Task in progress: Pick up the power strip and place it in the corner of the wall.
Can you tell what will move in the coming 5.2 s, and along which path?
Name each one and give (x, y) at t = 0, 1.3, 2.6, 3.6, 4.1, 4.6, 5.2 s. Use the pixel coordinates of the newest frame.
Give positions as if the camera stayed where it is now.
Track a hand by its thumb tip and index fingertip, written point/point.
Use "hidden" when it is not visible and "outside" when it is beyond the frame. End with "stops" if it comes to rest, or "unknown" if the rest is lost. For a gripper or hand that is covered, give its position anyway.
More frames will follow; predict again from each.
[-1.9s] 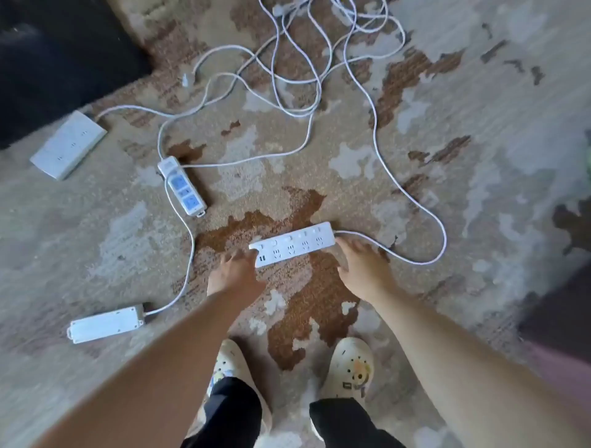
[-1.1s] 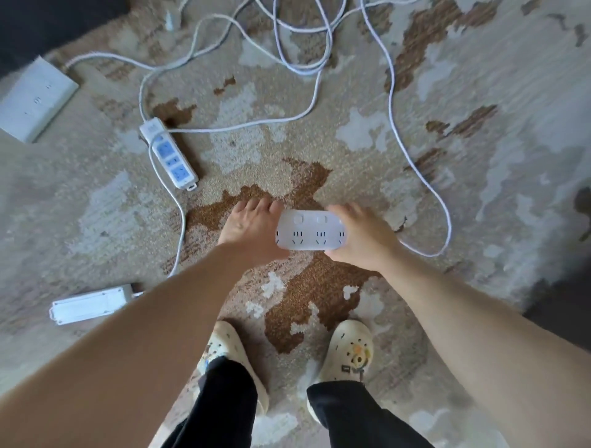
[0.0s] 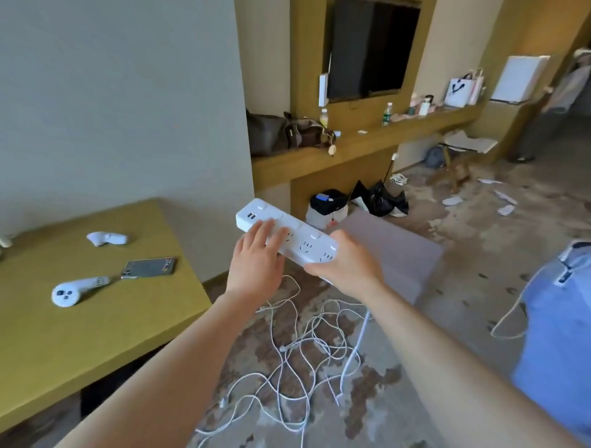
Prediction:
white power strip: (291, 236) (307, 174) (293, 149) (279, 176) (285, 207) (277, 218) (262, 240)
white power strip cable: (346, 369) (289, 212) (267, 174) (274, 177) (298, 222) (284, 241) (269, 276)
left hand: (280, 253)/(282, 227) (303, 144)/(308, 148) (261, 139)/(263, 142) (248, 181)/(251, 184) (281, 223)/(284, 225) (283, 241)/(286, 242) (271, 261)/(274, 262)
right hand: (305, 266)/(328, 250) (313, 160)/(309, 165) (283, 142)/(275, 139) (274, 187)/(264, 185) (291, 215)/(278, 209) (281, 223)/(274, 226) (271, 248)/(262, 250)

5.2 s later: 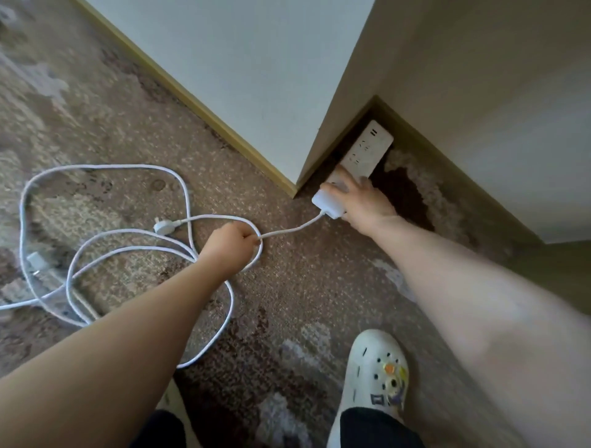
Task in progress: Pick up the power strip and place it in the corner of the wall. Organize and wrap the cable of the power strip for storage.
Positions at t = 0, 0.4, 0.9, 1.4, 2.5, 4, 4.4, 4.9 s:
white power strip: (354, 167) (347, 157) (377, 161) stops
white power strip cable: (189, 245) (194, 249) (186, 247) (168, 237) (103, 147) (249, 234) (309, 319) (311, 332)
left hand: (254, 236)/(254, 250) (242, 246)/(254, 251) (250, 241)/(253, 259) (106, 261)/(102, 287) (73, 147)/(122, 180) (107, 265)/(109, 303) (218, 280)/(210, 304) (107, 279)/(96, 315)
right hand: (349, 216)/(327, 185) (321, 195)/(343, 168) (293, 226)/(273, 213) (297, 183)/(297, 195) (305, 104)/(301, 160) (460, 59)/(434, 111) (402, 78)/(385, 136) (443, 94)/(425, 139)

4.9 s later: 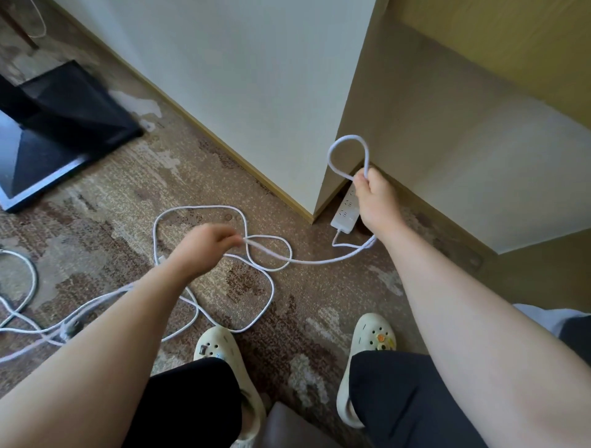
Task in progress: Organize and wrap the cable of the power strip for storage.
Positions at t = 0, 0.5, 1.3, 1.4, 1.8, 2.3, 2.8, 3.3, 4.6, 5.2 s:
white power strip cable: (314, 262) (326, 228) (324, 202) (324, 208) (341, 198) (363, 189) (346, 201) (342, 206) (403, 186) (342, 203)
left hand: (242, 240)/(238, 252) (320, 226)/(308, 231) (276, 191)/(275, 197) (283, 194)/(282, 199) (228, 210)/(229, 222) (270, 215)/(277, 226) (304, 218)/(311, 230) (319, 219)/(322, 231) (248, 271)/(255, 280) (333, 241)/(319, 246)
right hand: (359, 174)/(356, 189) (323, 188)/(315, 198) (323, 187)/(318, 208) (318, 189)/(314, 212) (335, 189)/(338, 204) (360, 174)/(357, 198) (335, 179)/(329, 195) (320, 193)/(320, 208) (402, 155)/(393, 170) (326, 181)/(324, 195)

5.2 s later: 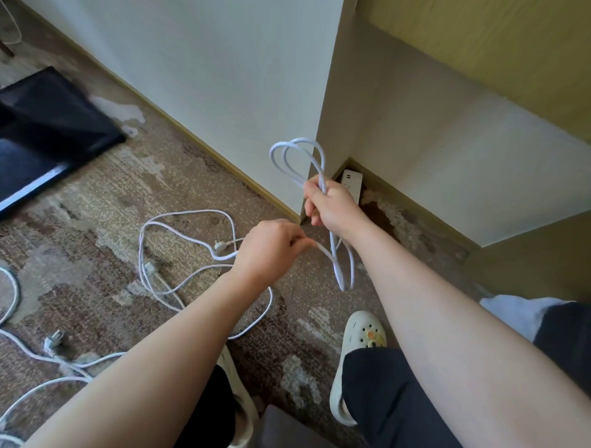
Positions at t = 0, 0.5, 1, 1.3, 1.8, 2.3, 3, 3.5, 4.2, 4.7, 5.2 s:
white power strip cable: (323, 203) (318, 213) (313, 215) (331, 206) (343, 208) (337, 204) (341, 201) (345, 192) (374, 187) (319, 211) (330, 207)
left hand: (315, 241)/(302, 246) (299, 220)/(292, 228) (273, 208)/(270, 209) (235, 199)/(231, 209) (236, 206)/(243, 212) (280, 213)/(288, 221) (293, 243)/(304, 254) (295, 267)/(293, 278) (231, 254)/(233, 261) (309, 236)/(293, 240) (281, 218)/(280, 223)
right hand: (307, 182)/(306, 196) (297, 194)/(299, 209) (276, 207)/(297, 218) (307, 189)/(317, 214) (323, 172)/(328, 199) (312, 172)/(318, 199) (319, 183)/(319, 199) (334, 171)/(332, 180) (360, 162)/(360, 171) (295, 197)/(297, 202) (310, 189)/(310, 196)

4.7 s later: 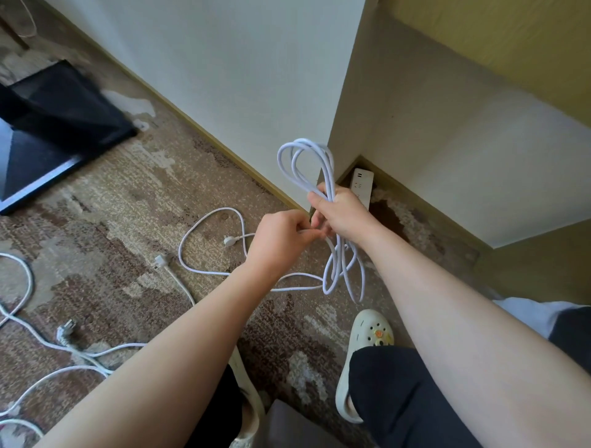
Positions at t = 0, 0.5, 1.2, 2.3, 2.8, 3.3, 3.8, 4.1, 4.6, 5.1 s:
white power strip cable: (332, 208) (343, 204) (342, 209) (358, 200) (337, 200) (343, 192) (354, 184) (375, 176) (369, 180) (329, 206)
left hand: (322, 233)/(305, 236) (294, 214)/(292, 219) (265, 208)/(258, 215) (233, 182)/(244, 193) (306, 213)/(315, 225) (308, 224)/(318, 237) (303, 220)/(313, 229) (302, 250)/(311, 262) (257, 246)/(257, 256) (322, 246)/(314, 251)
right hand: (308, 193)/(310, 198) (323, 185)/(322, 193) (304, 200)/(322, 210) (324, 189)/(333, 201) (304, 180)/(320, 199) (317, 187)/(326, 193) (335, 164)/(340, 183) (357, 153)/(360, 165) (349, 162)/(352, 171) (301, 195)/(305, 199)

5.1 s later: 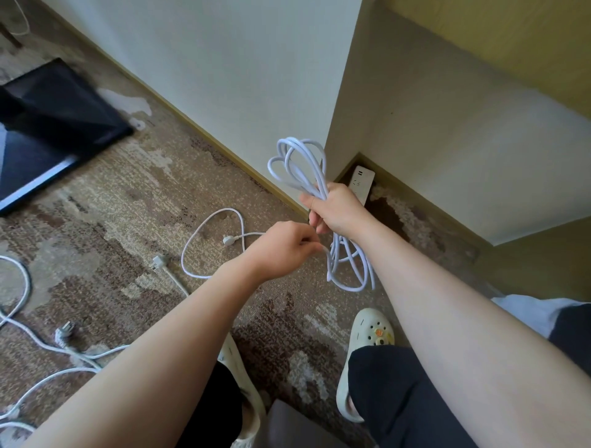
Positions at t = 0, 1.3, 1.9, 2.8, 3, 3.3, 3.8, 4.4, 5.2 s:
white power strip cable: (328, 205) (347, 202) (345, 208) (365, 187) (367, 187) (340, 206) (347, 195) (357, 191) (373, 185)
left hand: (322, 246)/(314, 251) (255, 204)/(257, 208) (243, 189)/(240, 195) (209, 196)/(216, 212) (243, 191)/(255, 205) (303, 204)/(308, 220) (310, 232)/(315, 246) (294, 253)/(301, 267) (267, 267)/(273, 272)
right hand: (300, 194)/(303, 198) (314, 181)/(325, 195) (312, 199)/(325, 211) (348, 156)/(353, 184) (349, 153)/(350, 183) (308, 180)/(315, 205) (326, 169)/(325, 192) (342, 162)/(344, 174) (354, 164)/(360, 176)

